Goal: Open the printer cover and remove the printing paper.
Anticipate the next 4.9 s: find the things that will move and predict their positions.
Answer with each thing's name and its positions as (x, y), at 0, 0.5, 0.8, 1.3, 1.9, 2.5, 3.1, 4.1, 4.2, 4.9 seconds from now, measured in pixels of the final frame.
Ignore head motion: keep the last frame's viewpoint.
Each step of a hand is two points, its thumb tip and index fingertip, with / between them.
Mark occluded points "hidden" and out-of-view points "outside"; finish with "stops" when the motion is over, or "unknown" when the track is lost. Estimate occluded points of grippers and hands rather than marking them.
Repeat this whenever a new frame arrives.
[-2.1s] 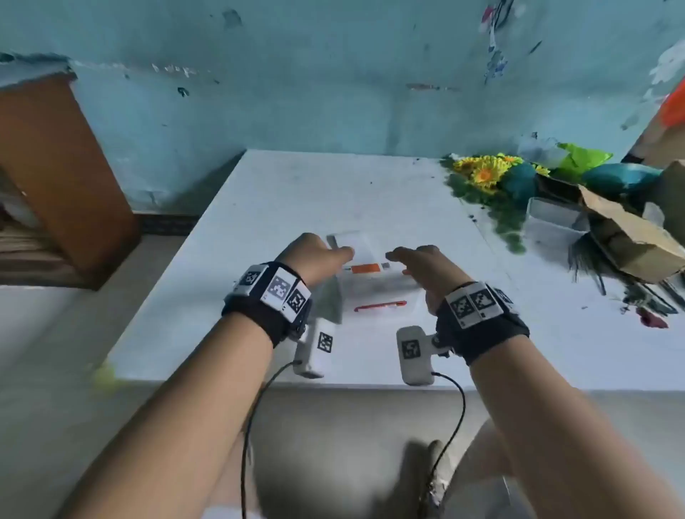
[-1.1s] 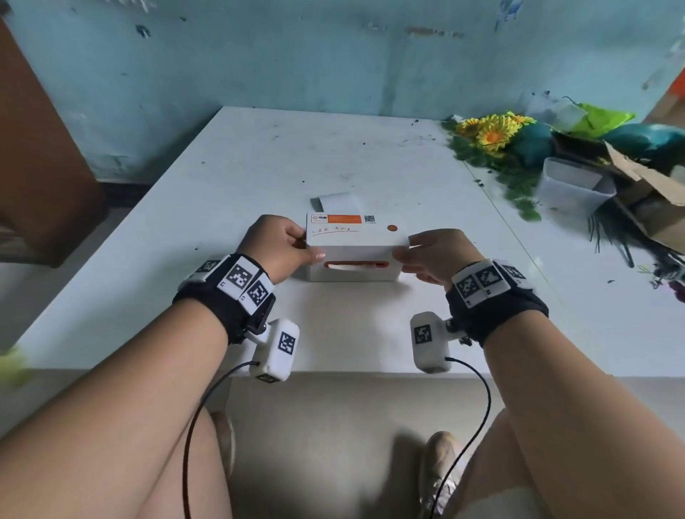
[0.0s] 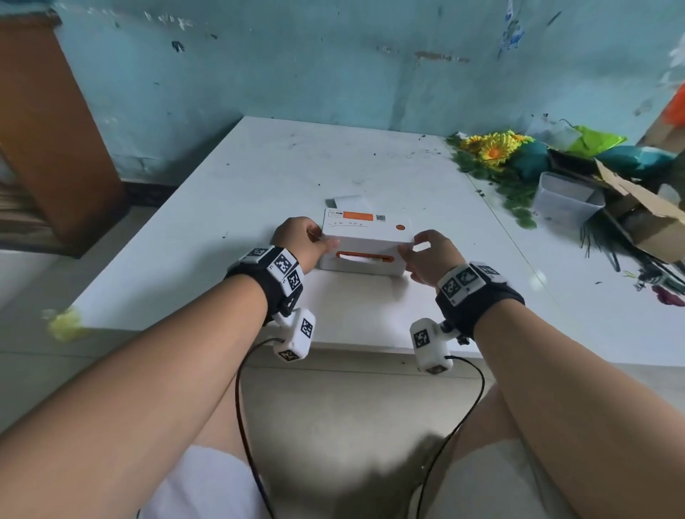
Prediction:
white and orange label printer: (365, 243) (364, 241) (363, 239) (363, 239) (360, 241) (358, 239) (354, 227) (322, 217) (326, 218) (356, 219)
printed paper label: (361, 259) (361, 259) (361, 259) (361, 259) (361, 259) (361, 259) (361, 259) (361, 259) (361, 259) (355, 238)
left hand: (338, 241)/(325, 240) (335, 241)/(321, 239) (335, 243)/(321, 239) (333, 241)/(319, 240) (334, 217)/(322, 225) (335, 208)/(323, 220) (324, 241)/(310, 232) (337, 237)/(323, 233) (339, 238)/(323, 234) (345, 250)/(344, 240)
right hand: (397, 243)/(407, 243) (391, 241)/(408, 242) (390, 241)/(409, 242) (394, 242)/(418, 254) (393, 225)/(405, 235) (392, 218)/(400, 229) (394, 185)/(398, 185) (356, 178)/(346, 177) (365, 173)/(352, 174) (358, 221)/(358, 226)

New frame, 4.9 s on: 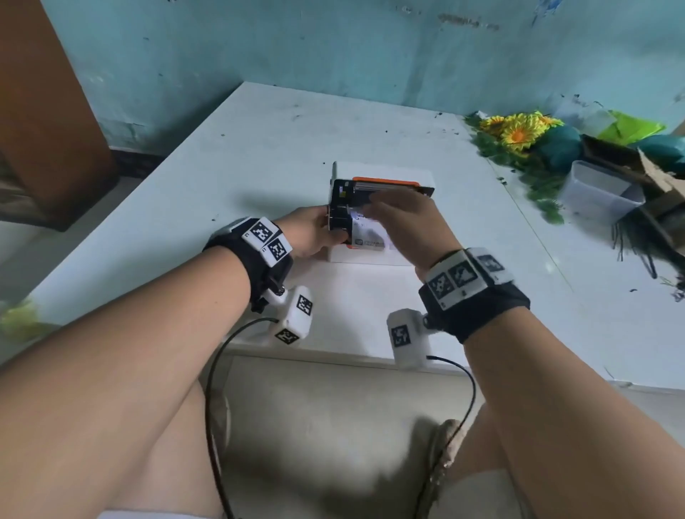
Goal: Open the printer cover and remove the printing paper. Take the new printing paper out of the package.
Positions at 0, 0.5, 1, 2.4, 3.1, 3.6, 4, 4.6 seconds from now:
white and orange label printer: (369, 209) (382, 209) (384, 212) (410, 235) (410, 235) (410, 235) (406, 222) (425, 211)
printed paper label: (367, 232) (369, 229) (369, 234) (394, 190) (464, 208) (458, 248) hidden hidden
left hand: (352, 241)/(350, 230) (340, 232)/(337, 222) (344, 233)/(345, 219) (369, 192)/(365, 190) (397, 210)/(409, 207) (335, 174)/(325, 167) (338, 218)/(346, 221) (363, 204)/(368, 179)
right hand: (370, 209)/(369, 216) (360, 264)/(367, 249) (366, 264)/(362, 229) (428, 185)/(404, 166) (498, 216)/(489, 204) (473, 227)/(481, 228) (412, 198)/(409, 227) (409, 176)/(437, 206)

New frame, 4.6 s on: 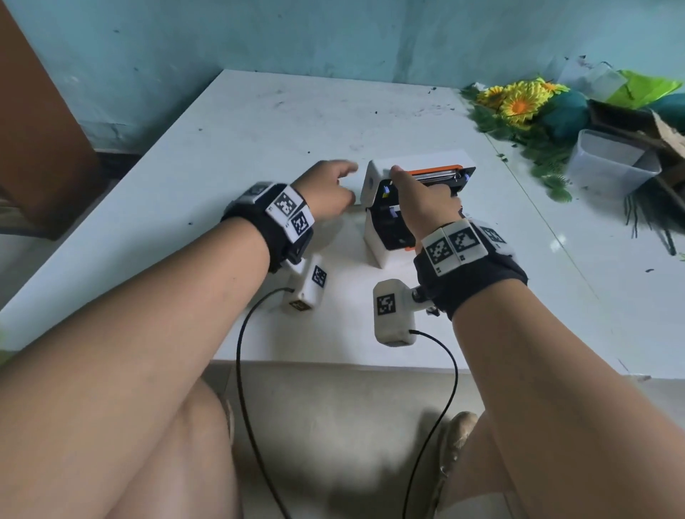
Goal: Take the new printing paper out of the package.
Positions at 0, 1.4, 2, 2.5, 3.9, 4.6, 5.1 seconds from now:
folded white printing paper strip: (354, 198) (345, 180) (347, 185) (351, 194) (353, 185) stops
left hand: (347, 196)/(352, 168) (326, 193)/(331, 196) (332, 201)/(328, 196) (350, 196)/(342, 181) (347, 201)/(340, 183) (359, 219)/(341, 196) (357, 185)/(337, 193)
right hand: (393, 163)/(428, 193) (398, 164)/(428, 191) (393, 161)/(445, 191) (394, 161)/(444, 193) stops

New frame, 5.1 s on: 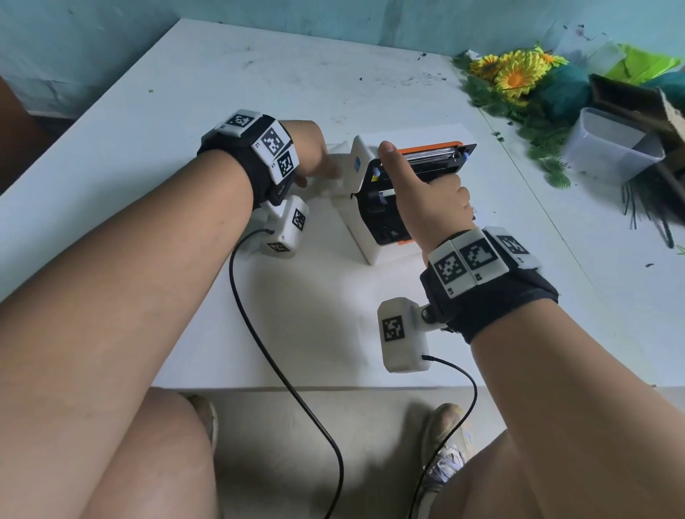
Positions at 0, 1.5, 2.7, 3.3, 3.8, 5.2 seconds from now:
white and orange label printer: (394, 199) (377, 211) stops
folded white printing paper strip: (337, 166) (329, 150) (337, 157) (326, 139) (331, 125) (366, 140)
left hand: (341, 165)/(316, 173) (314, 110)/(307, 114) (322, 183)/(323, 183) (310, 156)/(309, 164) (310, 116)/(309, 133) (377, 92)/(357, 116)
right hand: (388, 140)/(437, 178) (374, 124)/(366, 114) (332, 160)/(358, 139) (347, 146)/(359, 124) (368, 112)/(352, 116) (404, 140)/(408, 122)

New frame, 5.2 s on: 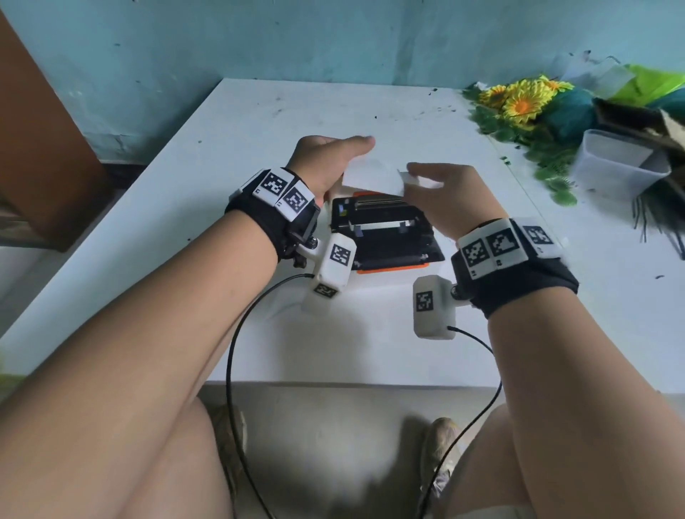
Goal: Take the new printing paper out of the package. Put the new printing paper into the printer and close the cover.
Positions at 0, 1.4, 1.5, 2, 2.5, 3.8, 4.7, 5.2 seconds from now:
white and orange label printer: (385, 233) (353, 258) stops
folded white printing paper strip: (372, 177) (331, 193) (330, 192) (340, 198) (372, 121) (282, 180) (273, 191) (273, 191)
left hand: (379, 140)/(366, 157) (325, 194)/(315, 175) (326, 188)/(314, 169) (343, 174)/(315, 168) (345, 179)/(332, 165) (272, 207)/(278, 201) (318, 265)/(285, 212) (318, 253)/(280, 213)
right hand: (403, 177)/(408, 161) (375, 267)/(402, 228) (373, 265)/(398, 228) (366, 189)/(381, 217) (388, 163)/(394, 168) (380, 264)/(414, 232) (383, 265)/(412, 258) (386, 261)/(412, 257)

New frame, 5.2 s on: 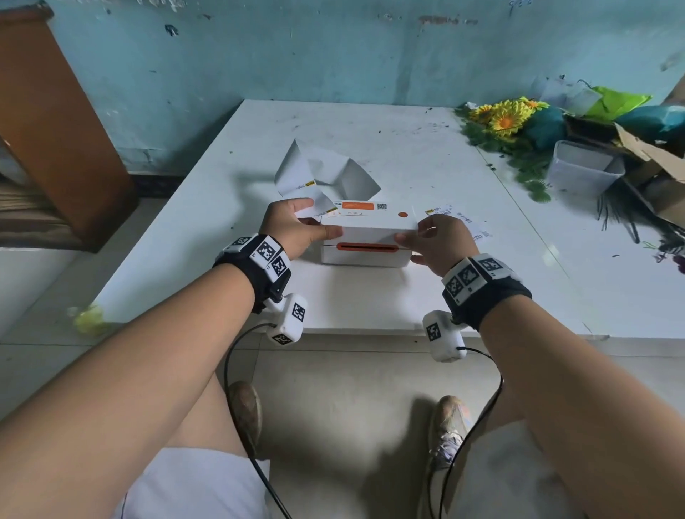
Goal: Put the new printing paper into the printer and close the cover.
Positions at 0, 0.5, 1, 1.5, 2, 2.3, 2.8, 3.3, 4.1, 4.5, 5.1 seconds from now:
folded white printing paper strip: (321, 177) (321, 177) (321, 177) (321, 177) (321, 177) (321, 177) (321, 177) (348, 155) (335, 159) (351, 162) (360, 162)
left hand: (342, 231)/(309, 203) (348, 219)/(309, 203) (343, 207)/(301, 199) (340, 217)/(305, 201) (342, 206)/(308, 205) (329, 179)/(324, 198) (302, 174)/(318, 194) (317, 170)/(351, 189) (308, 171)/(336, 190) (323, 171)/(351, 196) (338, 176)/(358, 200)
right hand: (394, 238)/(414, 236) (396, 224)/(415, 228) (402, 220)/(417, 231) (399, 229)/(417, 233) (402, 218)/(415, 232) (396, 199)/(405, 226) (393, 180)/(391, 204) (387, 177)/(380, 189) (396, 173)/(381, 193) (413, 169)/(372, 207) (400, 173)/(378, 204)

